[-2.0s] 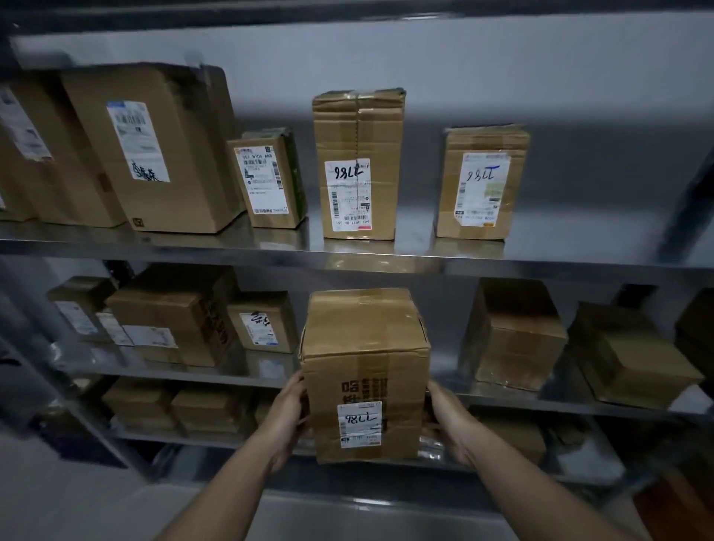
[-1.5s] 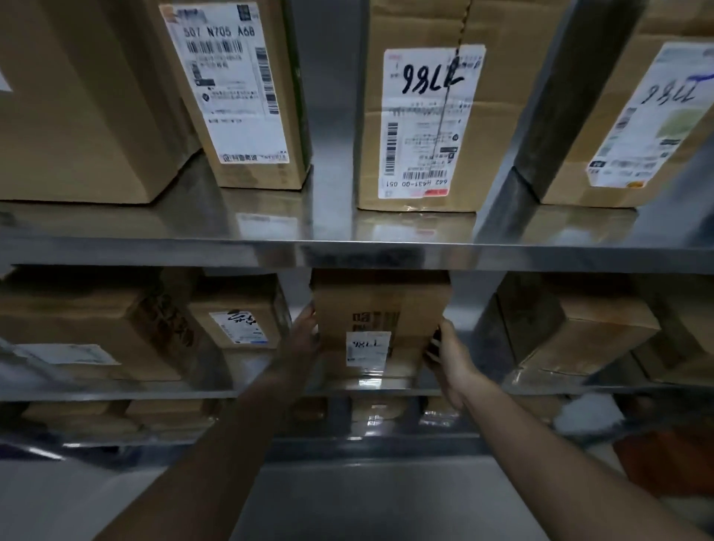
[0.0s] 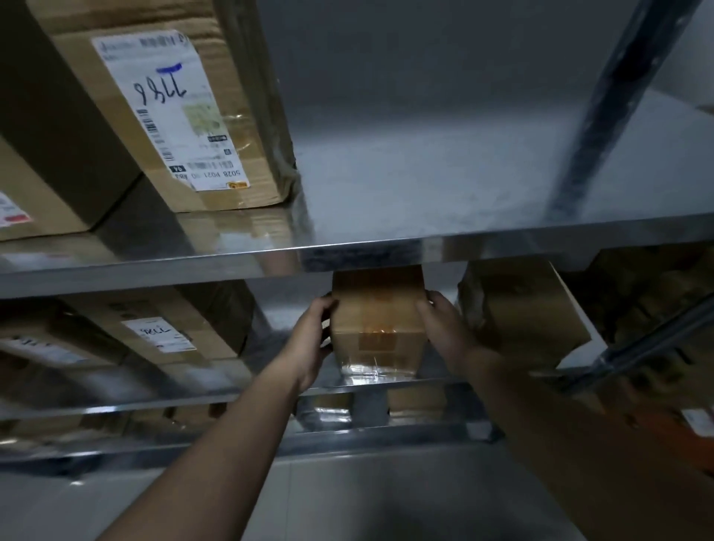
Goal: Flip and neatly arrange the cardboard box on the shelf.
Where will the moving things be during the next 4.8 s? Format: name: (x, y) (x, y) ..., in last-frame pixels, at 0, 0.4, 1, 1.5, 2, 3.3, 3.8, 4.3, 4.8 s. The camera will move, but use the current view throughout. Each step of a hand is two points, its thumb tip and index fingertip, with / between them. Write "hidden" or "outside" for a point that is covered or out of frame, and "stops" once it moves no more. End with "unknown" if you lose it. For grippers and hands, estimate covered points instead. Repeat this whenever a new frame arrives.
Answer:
orange-taped cardboard box labeled 8825: (378, 321) (368, 369) (385, 535) outside outside outside outside outside outside
left hand: (333, 301)/(350, 304) (303, 365)/(327, 371) outside outside outside unknown
right hand: (417, 293)/(409, 297) (418, 365)/(412, 363) outside outside outside outside outside outside outside

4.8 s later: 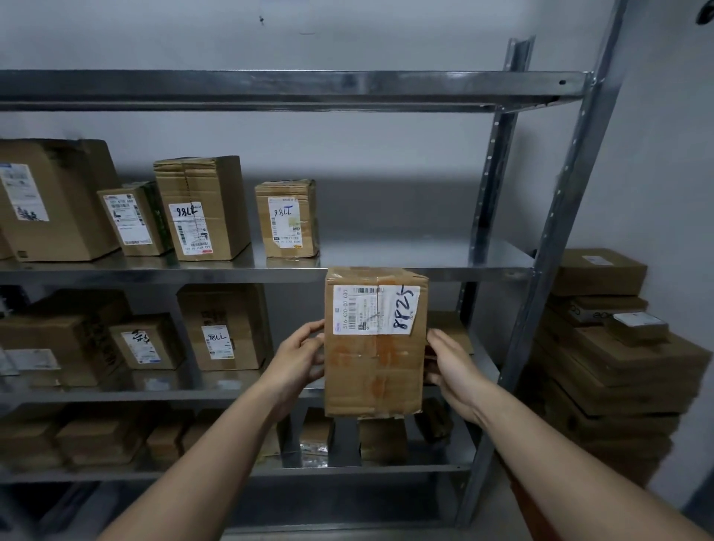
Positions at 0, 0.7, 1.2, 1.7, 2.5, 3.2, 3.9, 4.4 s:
orange-taped cardboard box labeled 8825: (376, 341) (351, 346) (326, 331) (332, 333) (334, 325) stops
cardboard box with handwritten white note: (448, 332) (448, 332) (448, 332) (448, 332) (443, 339) (442, 332) (440, 331) (477, 303)
left hand: (323, 333)/(333, 325) (317, 342)/(327, 343) (301, 326)/(308, 326) (302, 339)/(309, 344) (409, 319)/(409, 333) (418, 331)/(427, 339) (384, 324)/(401, 329) (422, 300)/(440, 314)
right hand: (421, 330)/(403, 332) (383, 340)/(372, 345) (353, 331)/(345, 335) (356, 331)/(349, 333) (461, 321)/(458, 322) (473, 331)/(470, 339) (491, 323)/(477, 318) (548, 290)/(525, 292)

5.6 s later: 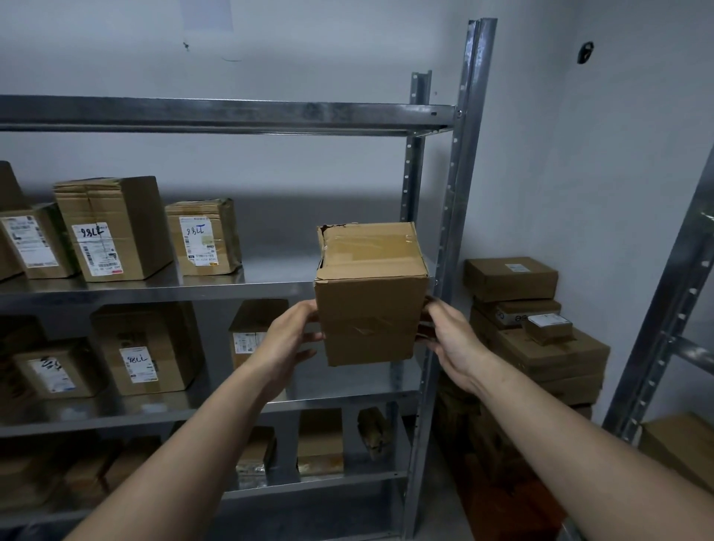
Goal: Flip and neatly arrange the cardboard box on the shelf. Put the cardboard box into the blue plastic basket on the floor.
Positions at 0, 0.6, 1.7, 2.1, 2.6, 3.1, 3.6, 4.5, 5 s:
cardboard box with handwritten white note: (370, 293) (366, 303) (382, 334) (378, 325) (298, 370) (23, 494) outside outside outside
left hand: (318, 302)/(334, 308) (312, 291)/(333, 301) (338, 357)/(342, 343) (329, 366)/(325, 325) (249, 398)/(248, 370) outside outside outside outside
right hand: (420, 301)/(403, 304) (420, 295)/(403, 295) (424, 332)/(413, 321) (424, 340)/(413, 319) (344, 373)/(332, 353) (89, 478)/(76, 454) outside outside outside

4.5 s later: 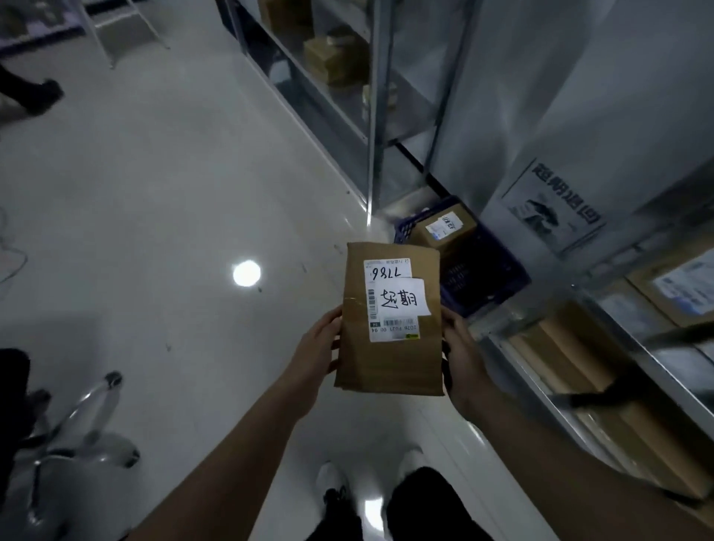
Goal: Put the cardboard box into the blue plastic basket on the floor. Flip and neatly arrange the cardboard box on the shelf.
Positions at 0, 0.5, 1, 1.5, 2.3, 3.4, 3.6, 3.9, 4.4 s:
cardboard box with handwritten white note: (390, 319) (405, 207) (441, 201) (456, 210) (447, 208) stops
left hand: (338, 315)/(351, 307) (383, 177)/(388, 184) (436, 167)/(436, 178) (444, 186)/(446, 195) (436, 175)/(433, 181) (436, 144)/(443, 133) (431, 128)/(443, 114) (397, 108)/(429, 92) (482, 314)/(521, 300)
right hand: (437, 320)/(429, 307) (440, 207)/(430, 204) (458, 208)/(453, 208) (470, 214)/(464, 214) (464, 209)/(471, 218) (475, 166)/(490, 161) (463, 147)/(487, 139) (404, 124)/(453, 117) (514, 356)/(559, 341)

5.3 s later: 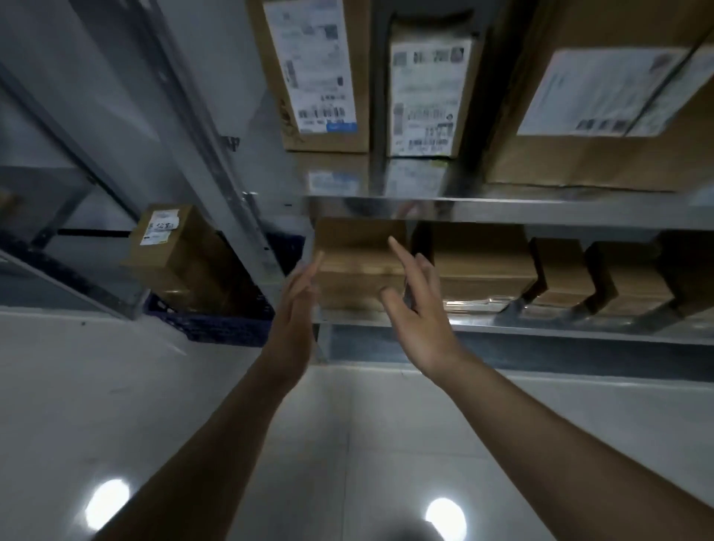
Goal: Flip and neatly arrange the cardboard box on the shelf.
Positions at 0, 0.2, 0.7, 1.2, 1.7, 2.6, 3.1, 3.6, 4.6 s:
cardboard box with 6166 sticker: (357, 262) (357, 262) (370, 277) (385, 285) (382, 292) (376, 286) (377, 287) (378, 322) (373, 294)
left hand: (321, 271)/(325, 257) (350, 283)/(348, 258) (335, 317)/(307, 279) (318, 326)/(337, 307) (320, 326)/(339, 327) (315, 327)/(334, 334) (319, 331)/(330, 334) (313, 334)/(332, 327) (309, 324)/(329, 333)
right hand: (381, 283)/(391, 235) (396, 274)/(404, 244) (418, 293)/(406, 288) (433, 323)/(436, 301) (430, 320)/(428, 311) (434, 315)/(426, 306) (417, 323)/(421, 304) (438, 346)/(416, 332) (430, 311)/(422, 295)

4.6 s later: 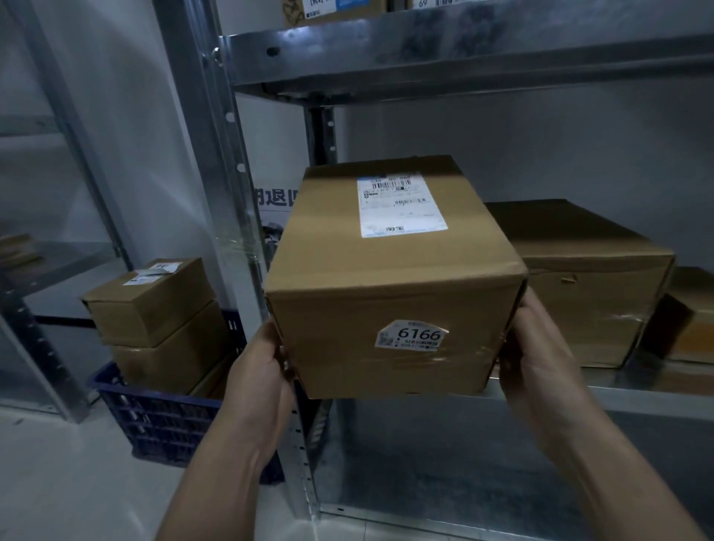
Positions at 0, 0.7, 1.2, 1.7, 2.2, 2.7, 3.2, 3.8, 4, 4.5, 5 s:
cardboard box with 6166 sticker: (393, 279) (396, 242) (396, 243) (395, 257) (384, 268) (372, 263) stops
plain creased cardboard box: (586, 284) (586, 284) (586, 284) (586, 284) (586, 284) (586, 284) (594, 269) (655, 243) (662, 243) (637, 270) (655, 250)
left hand: (283, 314)/(312, 317) (277, 290)/(315, 285) (283, 305)/(327, 299) (304, 315)/(307, 291) (329, 316)/(322, 286) (395, 264)/(404, 231) (539, 218)/(513, 235) (597, 259)/(549, 267) (590, 263)/(550, 268) (520, 283)/(550, 292) (517, 276)/(535, 275)
right hand: (494, 304)/(475, 271) (474, 328)/(475, 281) (491, 293)/(473, 273) (466, 312)/(463, 279) (428, 331)/(444, 285) (467, 261)/(488, 212) (668, 235)/(646, 249) outside outside outside/(713, 325) outside

